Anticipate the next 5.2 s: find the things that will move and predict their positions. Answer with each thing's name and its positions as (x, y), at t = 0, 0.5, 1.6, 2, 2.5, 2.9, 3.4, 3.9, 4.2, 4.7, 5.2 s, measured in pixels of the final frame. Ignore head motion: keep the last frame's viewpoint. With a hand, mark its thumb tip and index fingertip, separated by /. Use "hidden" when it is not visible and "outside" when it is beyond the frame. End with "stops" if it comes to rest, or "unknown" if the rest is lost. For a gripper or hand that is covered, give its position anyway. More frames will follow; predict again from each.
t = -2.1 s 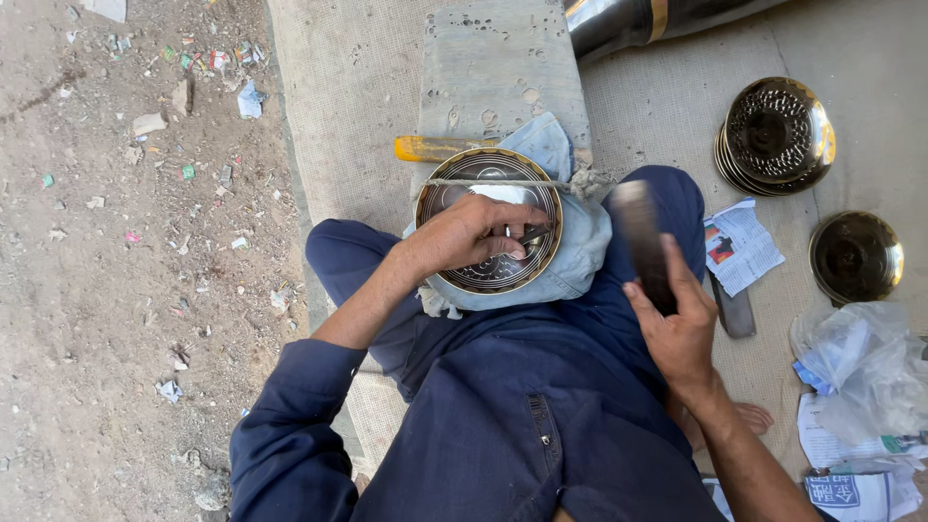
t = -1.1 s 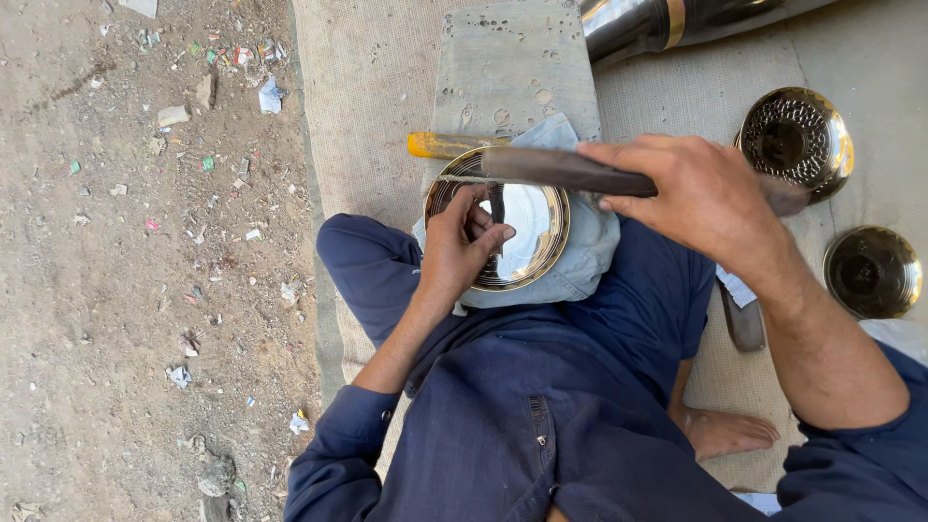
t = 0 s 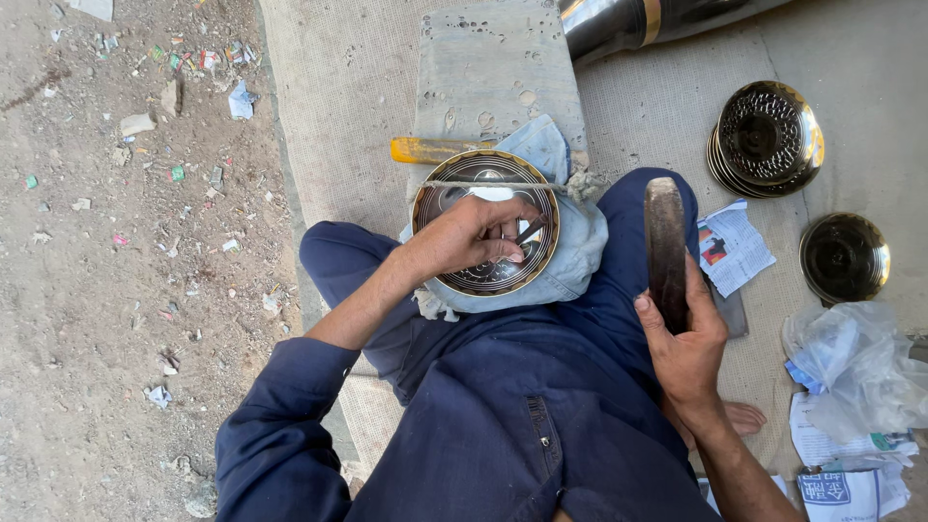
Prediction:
dark wooden mallet stick: (668, 283) (634, 329) (656, 280) (657, 231) (611, 160) (566, 131) (591, 153) (569, 140) (545, 157) (616, 167) (653, 237)
small metal chisel: (525, 235) (535, 258) (529, 236) (513, 228) (477, 221) (464, 232) (464, 231) (455, 237) (455, 236) (487, 225) (513, 227)
left hand: (522, 260)/(542, 221) (525, 275)/(557, 254) (525, 259)/(547, 227) (514, 253)/(518, 216) (495, 240)/(479, 220) (480, 241)/(454, 213) (483, 240)/(460, 222) (476, 242)/(438, 214) (479, 242)/(443, 219) (498, 242)/(489, 199) (514, 250)/(530, 205)
right hand: (638, 296)/(676, 248) (609, 330)/(640, 289) (624, 295)/(656, 244) (617, 242)/(622, 179) (570, 189)/(530, 139) (535, 171)/(501, 99) (541, 191)/(499, 141) (524, 180)/(486, 122) (523, 203)/(480, 150) (583, 202)/(565, 129) (613, 254)/(627, 191)

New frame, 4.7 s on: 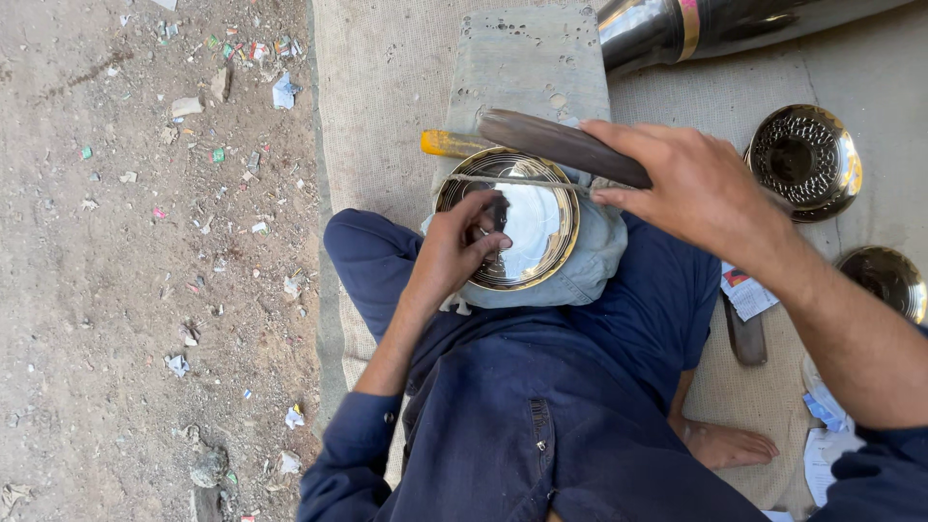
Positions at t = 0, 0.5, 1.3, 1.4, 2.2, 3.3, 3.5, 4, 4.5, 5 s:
dark wooden mallet stick: (631, 164) (668, 242) (619, 159) (611, 171) (605, 165) (629, 301) (633, 295) (648, 210) (610, 151) (584, 134)
small metal chisel: (497, 220) (524, 224) (480, 223) (478, 229) (484, 222) (524, 238) (527, 235) (508, 214) (471, 213) (472, 211)
left hand: (507, 239)/(501, 195) (523, 247)/(541, 203) (496, 238)/(476, 210) (494, 242)/(473, 218) (501, 237)/(480, 206) (523, 258)/(556, 227) (525, 254)/(552, 219) (511, 240)/(510, 200) (488, 225)/(467, 190) (489, 227)/(466, 191)
right hand: (594, 199)/(580, 122) (624, 257)/(643, 193) (571, 188)/(542, 130) (567, 201)/(534, 149) (573, 203)/(542, 148) (611, 311)/(643, 265) (616, 304)/(642, 254) (611, 230)/(616, 167) (575, 184)/(567, 112) (556, 174)/(533, 107)

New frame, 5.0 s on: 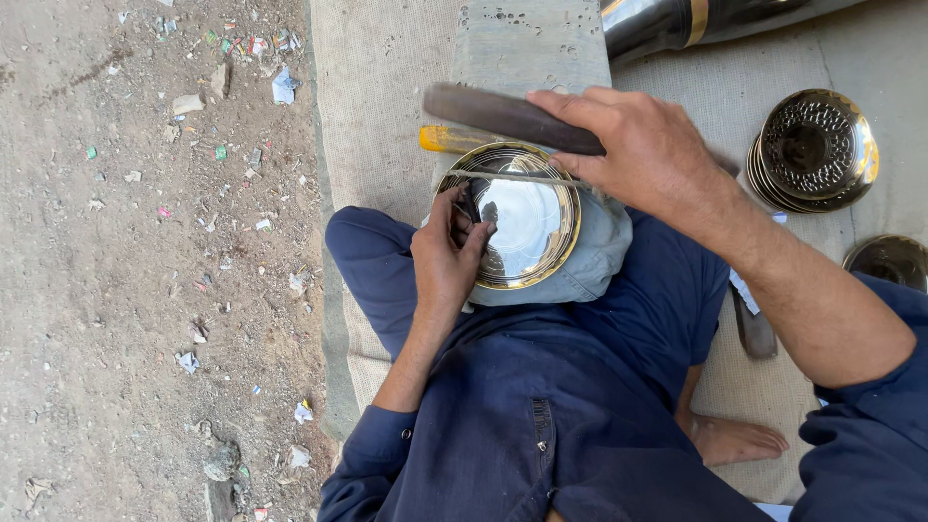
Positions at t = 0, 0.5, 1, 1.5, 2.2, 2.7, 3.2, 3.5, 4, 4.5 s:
dark wooden mallet stick: (583, 133) (654, 200) (655, 271) (624, 311) (637, 218) (619, 165) (617, 168) (657, 224) (650, 249) (630, 291)
small metal chisel: (471, 212) (499, 204) (527, 232) (528, 253) (504, 214) (480, 206) (494, 207) (513, 219) (523, 221) (529, 240)
left hand: (489, 227)/(465, 191) (510, 227)/(501, 184) (520, 249)/(550, 214) (519, 266)/(550, 242) (510, 239)/(504, 202) (493, 220)/(471, 183) (506, 228)/(495, 186) (515, 241)/(520, 200) (519, 245)/(535, 206) (517, 253)/(547, 225)
right hand: (555, 175)/(530, 107) (609, 214)/(598, 149) (633, 278)/(659, 227) (609, 321)/(640, 278) (599, 232)/(605, 169) (581, 190)/(573, 120) (581, 198)/(571, 133) (621, 234)/(639, 170) (610, 266)/(629, 205) (612, 293)/(637, 244)

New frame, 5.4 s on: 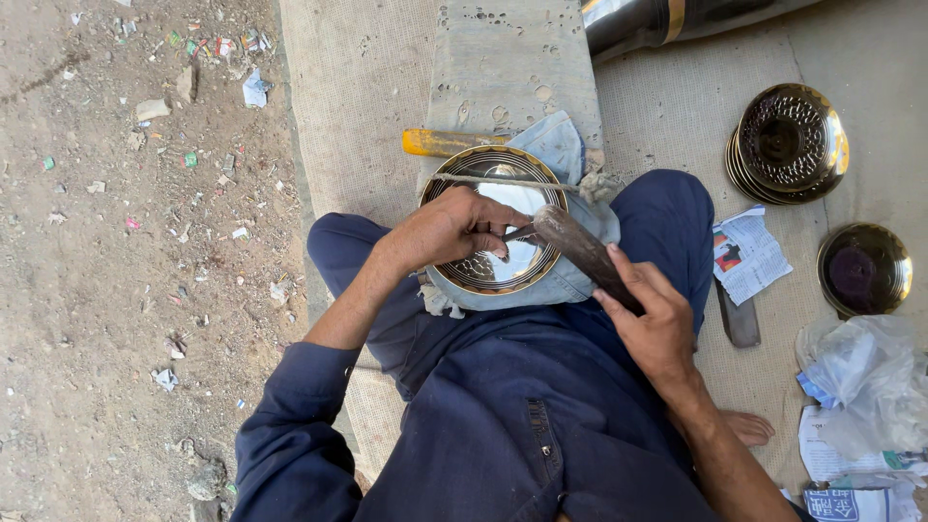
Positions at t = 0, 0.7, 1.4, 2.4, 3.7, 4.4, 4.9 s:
dark wooden mallet stick: (616, 283) (715, 328) hidden hidden (798, 277) (738, 197) (639, 104)
small metal chisel: (513, 235) (380, 194) (428, 209) (436, 215) (563, 207) (557, 198) (515, 202)
left hand: (507, 249)/(533, 221) (407, 183)/(401, 170) (440, 207)/(420, 187) (443, 206)/(430, 229) (568, 232)/(576, 191) (568, 228)/(569, 181) (538, 216)/(522, 189)
right hand: (599, 289)/(624, 239) (704, 290)/(741, 273) (552, 164)/(574, 170) (557, 157)/(574, 164) (754, 272)/(777, 250) (692, 221)/(678, 157) (589, 132)/(562, 53)

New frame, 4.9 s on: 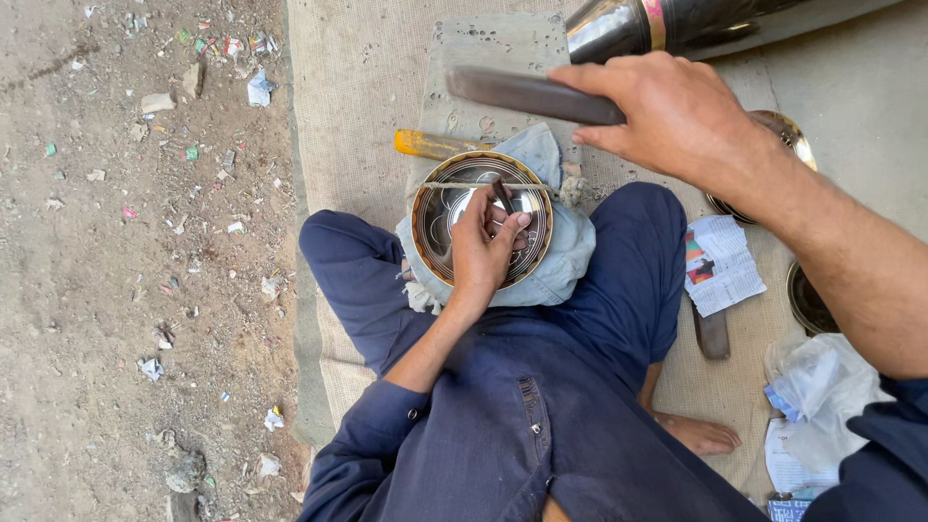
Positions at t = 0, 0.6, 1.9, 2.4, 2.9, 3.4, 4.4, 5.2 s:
dark wooden mallet stick: (616, 110) (625, 134) (572, 159) (606, 164) (620, 188) (640, 261) (611, 209) (558, 157)
small metal chisel: (505, 200) (483, 202) (470, 217) (470, 219) (487, 222) (506, 239) (488, 228) (451, 235)
left hand: (526, 214)/(512, 188) (504, 211)/(485, 185) (486, 234)/(463, 197) (487, 239)/(463, 202) (498, 247)/(485, 205) (508, 263)/(520, 220) (494, 251)/(491, 211) (471, 248)/(445, 226)
right hand: (572, 134)/(548, 61) (588, 176)/(557, 108) (535, 188)/(509, 120) (564, 204)/(531, 152) (574, 213)/(567, 145) (607, 284)/(612, 223) (583, 235)/(577, 174) (527, 200)/(489, 154)

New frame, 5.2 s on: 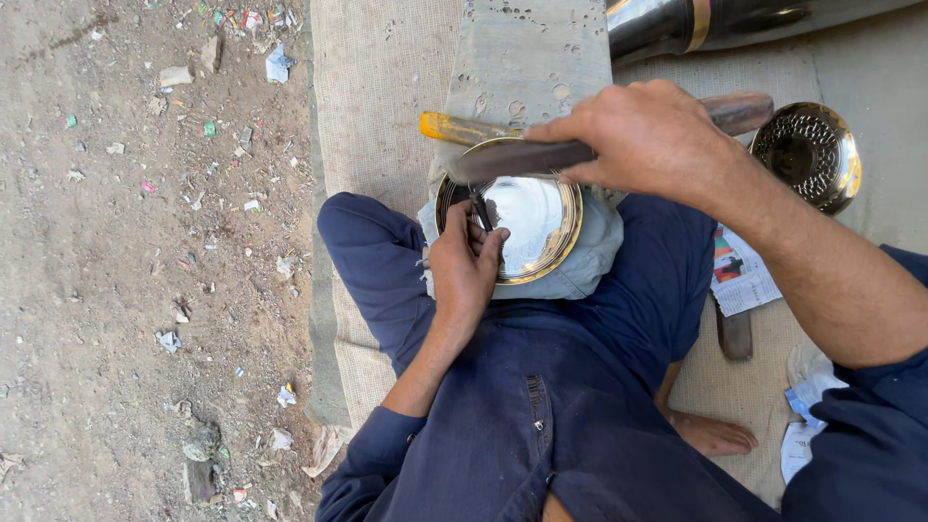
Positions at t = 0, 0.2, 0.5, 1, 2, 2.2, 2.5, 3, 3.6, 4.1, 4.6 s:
dark wooden mallet stick: (609, 141) (620, 149) (642, 165) (673, 253) (647, 273) (649, 241) (639, 168) (619, 162) (664, 215) (642, 305) (654, 299)
small metal chisel: (483, 215) (485, 215) (502, 212) (534, 226) (530, 227) (524, 220) (505, 212) (482, 219) (520, 222) (538, 248) (521, 227)
left hand: (502, 230)/(477, 205) (506, 233)/(481, 201) (515, 237)/(500, 197) (533, 254)/(549, 214) (527, 250)/(546, 210) (524, 242)/(531, 205) (514, 238)/(505, 201) (500, 233)/(478, 205) (520, 247)/(523, 210) (530, 270)/(557, 238) (519, 251)/(537, 214)
right hand: (570, 184)/(535, 132) (577, 192)/(542, 138) (595, 198)/(579, 136) (638, 263)/(654, 203) (619, 290)/(631, 235) (618, 264)/(616, 204) (594, 186)/(591, 123) (582, 204)/(548, 154) (621, 229)/(630, 164) (611, 316)/(634, 267) (627, 301)/(660, 260)

